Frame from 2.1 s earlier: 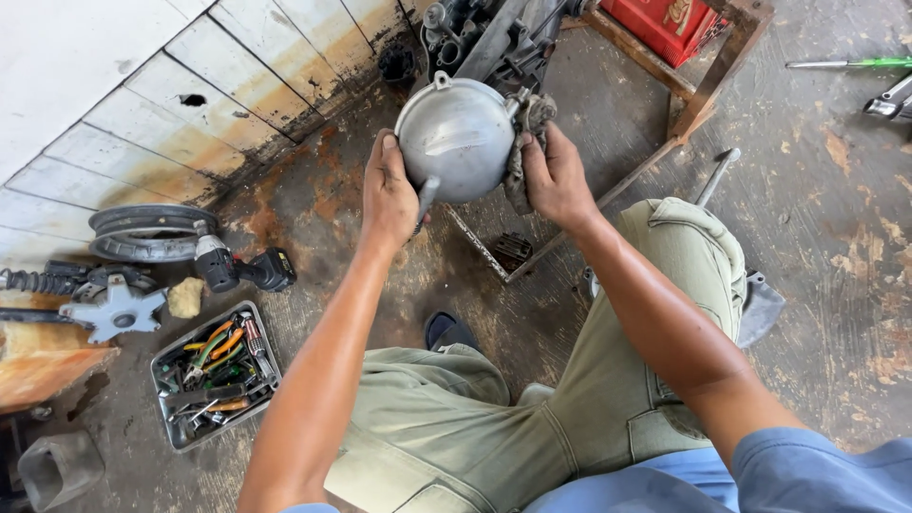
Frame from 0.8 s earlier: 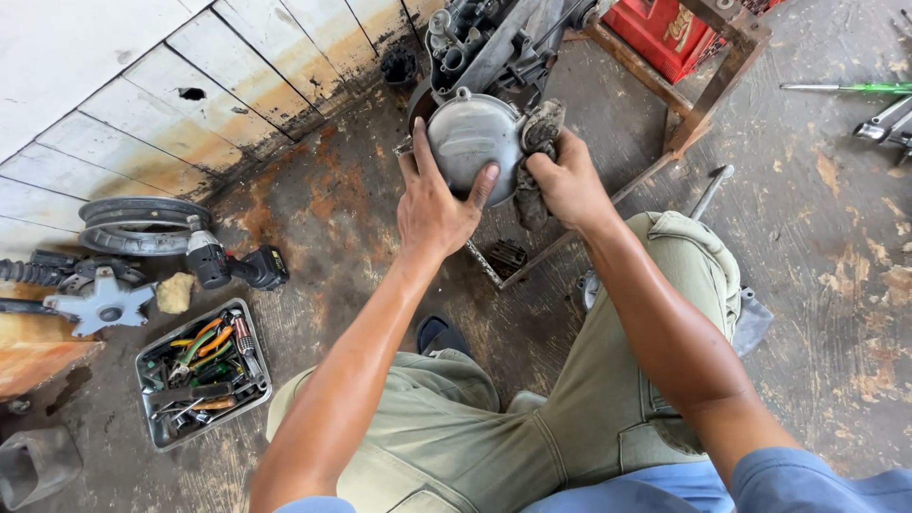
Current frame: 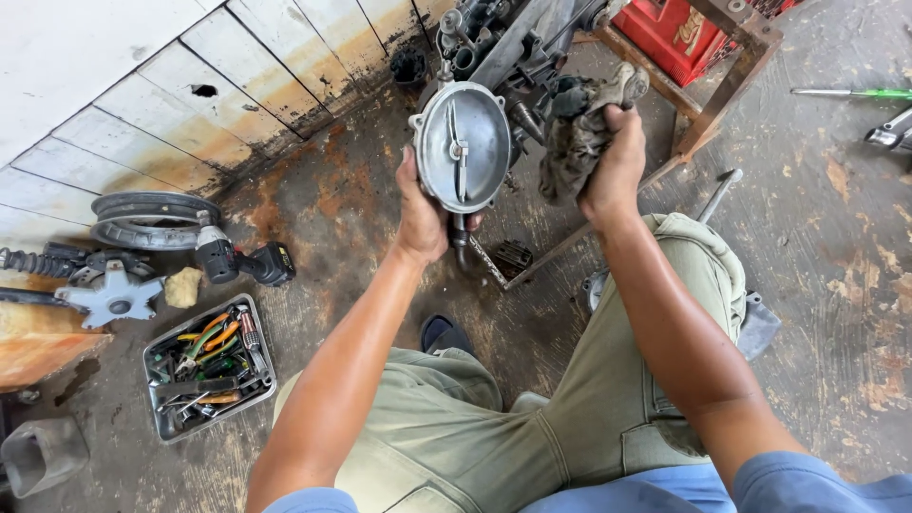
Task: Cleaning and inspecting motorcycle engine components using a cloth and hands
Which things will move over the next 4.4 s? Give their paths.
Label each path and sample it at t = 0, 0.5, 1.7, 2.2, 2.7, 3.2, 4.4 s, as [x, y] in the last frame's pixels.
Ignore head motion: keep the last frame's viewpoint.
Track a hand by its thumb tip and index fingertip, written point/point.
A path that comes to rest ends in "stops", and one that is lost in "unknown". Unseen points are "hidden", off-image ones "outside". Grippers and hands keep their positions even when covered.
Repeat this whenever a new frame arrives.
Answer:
dirty grey-brown rag: [579, 135] [571, 121] [482, 184] [480, 191] [571, 128] [523, 139] [520, 152]
left hand: [396, 138]/[479, 157] [408, 152]/[480, 138] [427, 124]/[461, 111] [435, 134]/[441, 128] [382, 144]/[427, 111] [430, 134]/[449, 122] [423, 151]/[426, 147]
right hand: [605, 116]/[594, 104] [576, 113]/[583, 100] [476, 210]/[473, 185] [463, 208]/[481, 194] [602, 123]/[588, 90] [524, 131]/[520, 114] [507, 156]/[503, 137]

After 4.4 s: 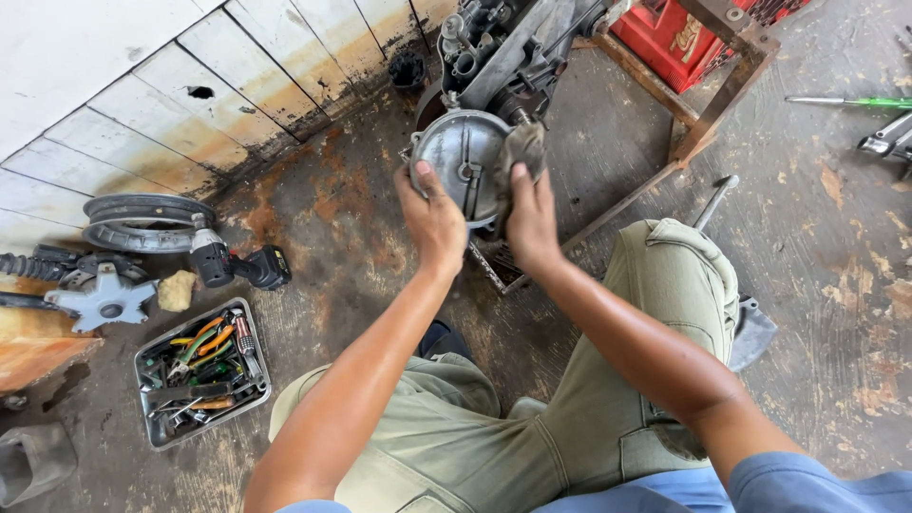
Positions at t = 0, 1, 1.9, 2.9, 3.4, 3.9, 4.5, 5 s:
round silver engine cover with hose: [462, 167] [480, 178] [461, 192] [412, 157] [405, 158] [410, 161] [389, 154] [379, 151]
dirty grey-brown rag: [520, 161] [507, 164] [517, 129] [513, 167] [469, 214] [480, 212] [514, 168] [504, 175]
left hand: [423, 160]/[426, 156] [499, 171]/[457, 164] [420, 171]/[468, 145] [361, 142]/[409, 107] [373, 155]/[380, 121] [378, 158]/[388, 127] [348, 157]/[356, 117] [342, 149]/[348, 124]
right hand: [507, 166]/[502, 147] [507, 186]/[499, 144] [530, 166]/[511, 119] [528, 159]/[514, 125] [451, 219]/[462, 211] [472, 195]/[479, 216] [557, 138]/[534, 133] [526, 158]/[507, 138]

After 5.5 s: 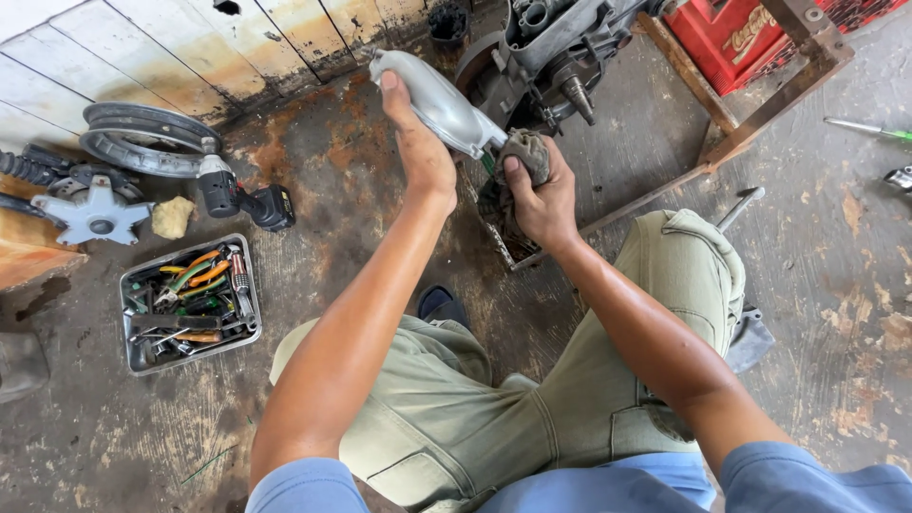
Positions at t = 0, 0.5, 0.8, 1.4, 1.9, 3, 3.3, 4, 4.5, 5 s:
round silver engine cover with hose: [435, 104] [448, 102] [502, 52] [529, 50] [525, 56] [457, 91] [455, 91] [433, 84] [428, 80] [316, 136]
dirty grey-brown rag: [519, 165] [530, 170] [540, 185] [544, 189] [548, 191] [493, 195] [493, 199] [499, 204] [484, 219] [402, 254]
left hand: [396, 90]/[400, 77] [422, 86]/[417, 77] [418, 71]/[432, 47] [473, 114]/[465, 75] [473, 123]/[463, 82] [458, 100]/[410, 70] [459, 100]/[414, 64] [433, 92]/[388, 63] [432, 88]/[378, 53] [316, 148]/[267, 136]
right hand: [508, 161]/[509, 151] [546, 134]/[532, 164] [571, 125]/[534, 124] [570, 123]/[537, 121] [562, 128]/[533, 141] [496, 235]/[484, 172] [504, 231]/[484, 193] [480, 230]/[485, 172] [477, 221]/[491, 212] [392, 263]/[410, 236]

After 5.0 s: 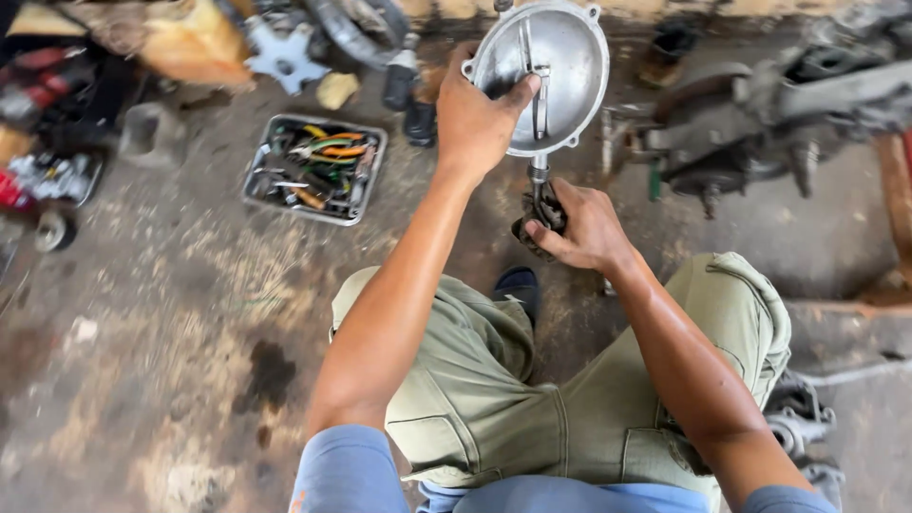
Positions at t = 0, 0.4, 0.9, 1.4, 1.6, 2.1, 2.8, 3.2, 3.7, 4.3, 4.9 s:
round silver engine cover with hose: [539, 76] [457, 89] [565, 80] [757, 118] [775, 131] [790, 129] [787, 134] [765, 123] [760, 163] [718, 189] [710, 187]
dirty grey-brown rag: [540, 222] [493, 225] [566, 216] [707, 250] [695, 264] [697, 267] [689, 268] [695, 263] [840, 240] [769, 233] [760, 228]
left hand: [533, 87]/[495, 55] [454, 96]/[402, 76] [562, 88]/[532, 58] [755, 126]/[747, 79] [775, 137]/[776, 89] [792, 136]/[778, 116] [795, 143]/[792, 78] [766, 134]/[753, 85] [763, 164]/[757, 122] [711, 193]/[715, 155] [706, 188]/[709, 153]
right hand: [529, 225]/[554, 210] [485, 218]/[502, 206] [549, 220]/[585, 216] [663, 260]/[753, 209] [672, 258]/[704, 243] [680, 262]/[711, 247] [676, 261]/[700, 263] [662, 265]/[689, 238] [881, 250]/outside [771, 212]/[800, 189] [755, 209]/[801, 182]

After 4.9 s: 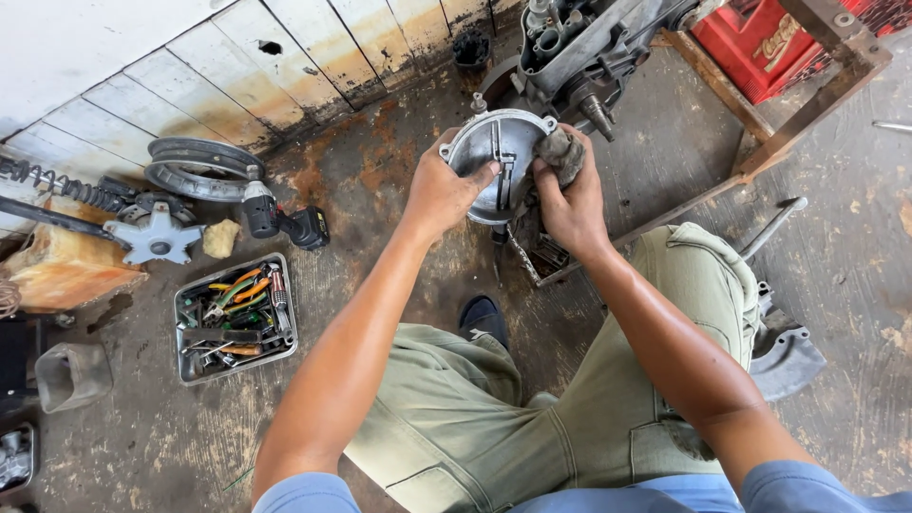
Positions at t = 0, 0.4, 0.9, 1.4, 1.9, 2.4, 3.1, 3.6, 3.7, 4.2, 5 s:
round silver engine cover with hose: [499, 165] [482, 153] [529, 150] [508, 152] [513, 156] [518, 160] [516, 166] [516, 149] [509, 150] [495, 152] [493, 142]
dirty grey-brown rag: [551, 177] [554, 175] [584, 161] [574, 149] [567, 143] [530, 164] [569, 170] [523, 159] [515, 170] [547, 131] [568, 141]
left hand: [494, 169]/[483, 140] [444, 131]/[457, 141] [500, 134]/[489, 122] [440, 115]/[518, 132] [444, 122]/[528, 129] [471, 139]/[531, 141] [470, 130]/[544, 150] [481, 111]/[533, 152] [484, 115]/[527, 140] [459, 116]/[513, 130] [452, 122]/[505, 110]
right hand: [538, 165]/[554, 128] [601, 127]/[552, 165] [564, 164]/[582, 121] [554, 152]/[571, 112] [544, 165]/[563, 111] [504, 186]/[522, 131] [590, 133]/[573, 138] [500, 177]/[495, 167] [495, 192]/[490, 186] [552, 140]/[541, 121] [594, 143]/[576, 128]

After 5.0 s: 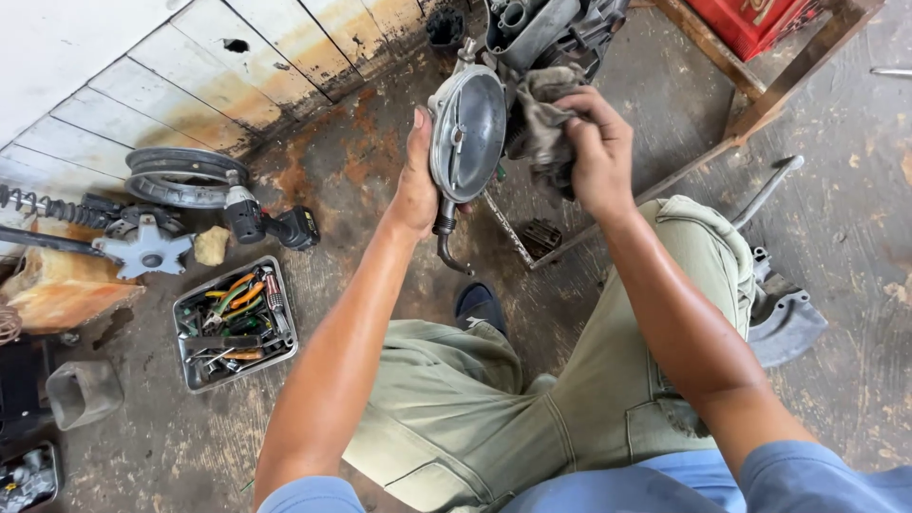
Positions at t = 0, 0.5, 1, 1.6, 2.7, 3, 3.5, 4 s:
round silver engine cover with hose: [467, 134] [477, 132] [463, 132] [450, 111] [467, 128] [487, 149] [486, 135] [461, 141]
dirty grey-brown rag: [547, 125] [487, 174] [554, 134] [510, 175] [565, 104] [548, 149] [570, 128] [505, 238]
left hand: [421, 118]/[478, 99] [447, 120]/[454, 101] [413, 122]/[461, 90] [461, 134]/[423, 90] [442, 121]/[441, 130] [483, 141]/[457, 155] [436, 111]/[456, 130] [399, 110]/[440, 113]
right hand: [574, 125]/[555, 111] [488, 196]/[472, 186] [584, 117]/[566, 100] [509, 155]/[494, 126] [579, 70]/[559, 42] [565, 120]/[525, 134] [586, 87]/[566, 87] [492, 222]/[478, 195]

